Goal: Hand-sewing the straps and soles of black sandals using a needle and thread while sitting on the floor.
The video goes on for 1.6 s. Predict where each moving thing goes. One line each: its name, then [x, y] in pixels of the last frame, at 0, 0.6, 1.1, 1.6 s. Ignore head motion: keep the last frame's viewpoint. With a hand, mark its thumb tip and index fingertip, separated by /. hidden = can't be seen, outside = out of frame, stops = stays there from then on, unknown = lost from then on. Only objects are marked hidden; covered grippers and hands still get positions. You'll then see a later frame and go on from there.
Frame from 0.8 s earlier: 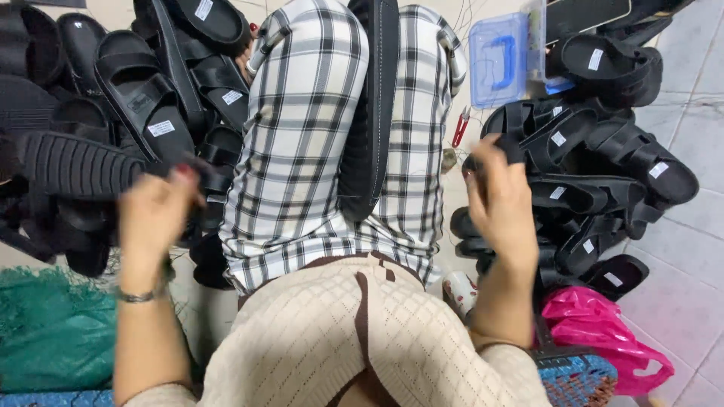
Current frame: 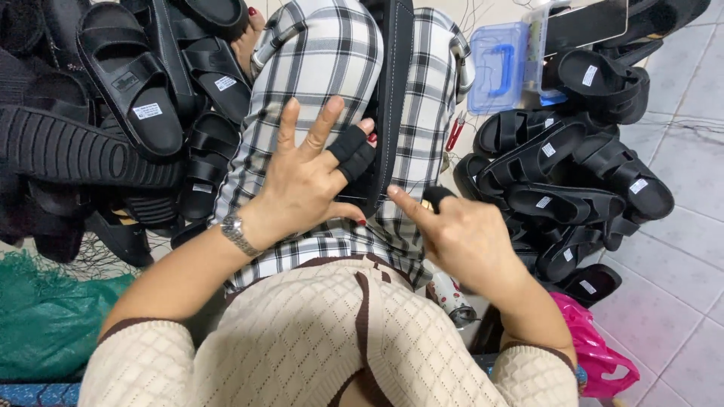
left hand: [361, 214]/[372, 142] [364, 210]/[357, 158] [350, 205]/[355, 185] [375, 221]/[352, 197]
right hand: [427, 222]/[395, 187] [398, 206]/[393, 188] stops

